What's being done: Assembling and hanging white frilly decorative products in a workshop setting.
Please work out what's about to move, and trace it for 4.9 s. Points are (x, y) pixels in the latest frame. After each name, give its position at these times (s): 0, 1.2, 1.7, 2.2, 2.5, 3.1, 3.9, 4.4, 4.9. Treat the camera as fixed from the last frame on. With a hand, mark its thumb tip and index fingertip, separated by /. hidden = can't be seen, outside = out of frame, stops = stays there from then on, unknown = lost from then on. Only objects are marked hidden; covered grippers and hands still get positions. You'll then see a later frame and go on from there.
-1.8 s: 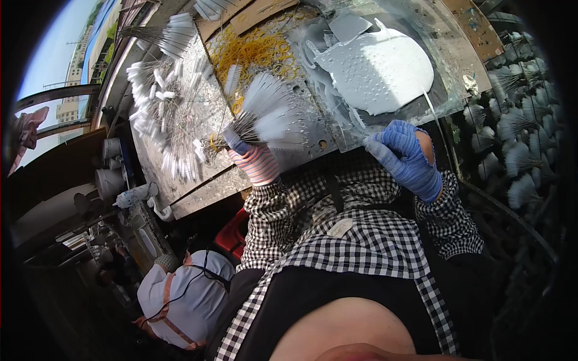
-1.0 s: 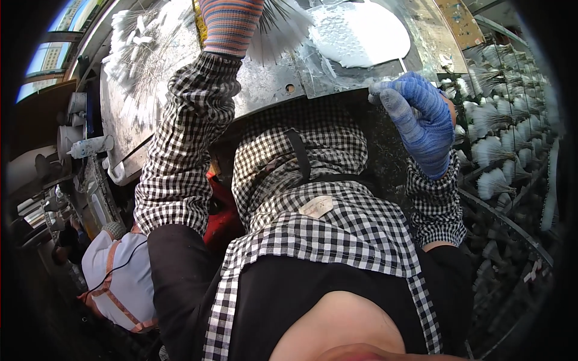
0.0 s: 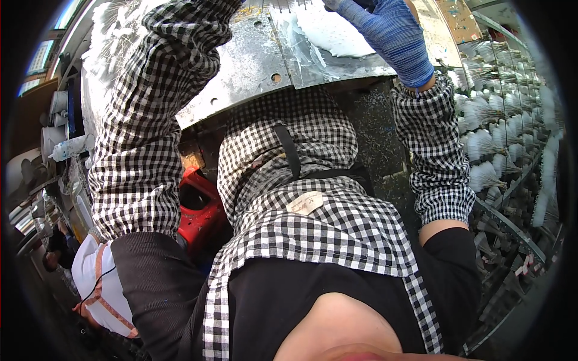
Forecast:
bundle of white wire-stem brushes: (291, 4) (139, 179) (154, 180) (154, 189) (147, 175) (84, 59) (86, 34) (81, 33) (92, 22)
left hand: outside (127, 204)/(126, 175) (138, 202)/(143, 179) (131, 214)/(137, 181) (141, 194)/(142, 180) (69, 37)/(72, 33) (79, 16)/(82, 16) (81, 8)/(84, 11) outside
right hand: outside (251, 163)/(250, 154) (248, 168)/(247, 159) (243, 172)/(242, 166) (251, 161)/(252, 153) unknown

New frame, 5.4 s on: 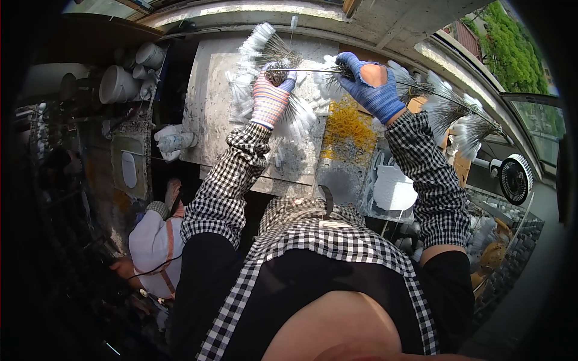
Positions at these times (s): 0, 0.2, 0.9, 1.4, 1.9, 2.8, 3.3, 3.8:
bundle of white wire-stem brushes: (291, 101) (285, 103) (279, 97) (330, 105) (329, 79) (335, 59) (363, 37) (425, 135)
metal rod with white brush bundles: (406, 86) (404, 85) (406, 87) (409, 81) (400, 66) (413, 65) (445, 71) (464, 187)
left hand: (294, 73)/(286, 67) (289, 73)/(279, 66) (288, 86)/(265, 67) (337, 85)/(322, 69) (326, 71)/(307, 55) (320, 47)/(302, 35) (313, 10)/outside (410, 64)/(404, 48)
right hand: (338, 75)/(341, 62) (338, 75)/(341, 64) (339, 78)/(342, 66) (341, 77)/(338, 57) (339, 65)/(336, 42) (472, 91)/(467, 85) (479, 95)/(471, 89) (478, 233)/(477, 225)

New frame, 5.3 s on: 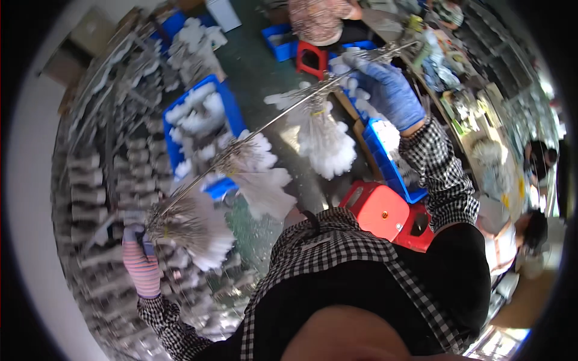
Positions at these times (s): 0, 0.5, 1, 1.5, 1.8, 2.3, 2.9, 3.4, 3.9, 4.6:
bundle of white wire-stem brushes: (191, 227) (219, 64) (187, 43) (168, 33) (160, 29) (168, 7) outside outside outside outside
metal rod with white brush bundles: (280, 117) (270, 39) (257, 14) (212, 14) (201, 15) outside outside outside outside outside
left hand: (143, 239)/(136, 225) (243, 12)/(245, 7) outside (163, 22)/(163, 18) (135, 52)/(134, 48) (152, 25)/(151, 24) outside outside outside outside
right hand: (361, 60)/(345, 59) (291, 26)/(287, 27) (232, 7)/(235, 5) (206, 1)/(206, 0) outside outside outside outside outside outside

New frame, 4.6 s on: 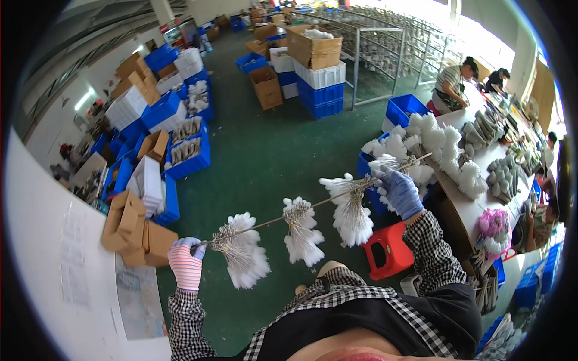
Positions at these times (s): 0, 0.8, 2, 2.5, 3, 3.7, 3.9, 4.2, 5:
bundle of white wire-stem brushes: (240, 251) (277, 69) (376, 40) (381, 50) (367, 56) (348, 45) (339, 41) (328, 35) (325, 44)
metal rod with white brush bundles: (312, 208) (319, 69) (387, 34) (392, 59) (377, 70) (357, 45) (347, 38) (337, 31) (337, 39)
left hand: (204, 246)/(198, 246) (255, 86)/(253, 84) (367, 59)/(366, 58) (358, 53)/(360, 53) (346, 55)/(347, 54) (332, 57)/(333, 56) (327, 58)/(327, 56) (319, 53)/(319, 52) (310, 61)/(310, 60)
right hand: (390, 168)/(381, 166) (376, 79)/(372, 80) (425, 82)/(424, 84) (404, 66)/(406, 68) (390, 65)/(393, 67) (373, 61)/(376, 64) (367, 57)/(370, 60) (359, 48)/(361, 51) (355, 51)/(355, 53)

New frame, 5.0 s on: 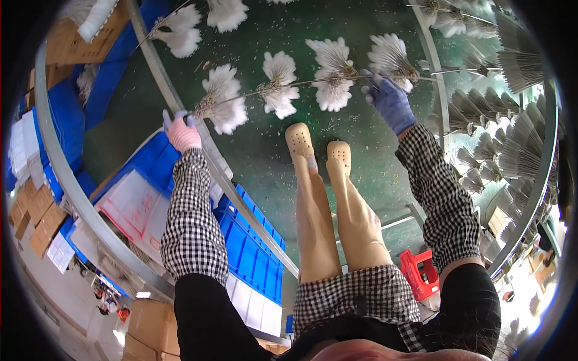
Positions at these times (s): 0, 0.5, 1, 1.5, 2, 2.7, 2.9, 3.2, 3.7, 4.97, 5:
bundle of white wire-stem brushes: (220, 99) (210, 91) (211, 83) (190, 103) stops
metal rod with white brush bundles: (305, 83) (290, 47) (294, 42) outside stops
left hand: (183, 116)/(180, 111) (182, 112)/(177, 111) (184, 104)/(176, 99) (278, 154)/(277, 145) (122, 295)/(104, 288) unknown
right hand: (377, 76)/(370, 70) (355, 31)/(349, 30) (357, 20)/(353, 21) (340, 108)/(335, 101) (522, 189)/(507, 136) unknown

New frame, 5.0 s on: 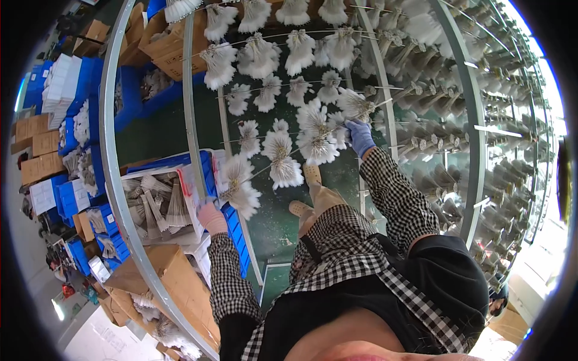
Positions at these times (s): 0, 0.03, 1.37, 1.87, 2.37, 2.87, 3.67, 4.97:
metal rod with white brush bundles: (298, 149) (296, 147) (297, 115) (298, 107) (291, 109) stops
metal rod with white brush bundles: (182, 8) (182, 8) (182, 8) (182, 8) (182, 8) outside outside (297, 162)
left hand: (214, 202)/(215, 198) (213, 198)/(214, 194) (206, 132)/(204, 129) (209, 127)/(207, 122) (194, 76)/(195, 67) outside (123, 35)/(124, 35) (236, 282)/(233, 277)
right hand: (346, 120)/(343, 119) (348, 120)/(346, 119) (352, 107)/(350, 108) (352, 102)/(351, 101) (353, 59)/(353, 56) outside outside (363, 66)/(353, 64)

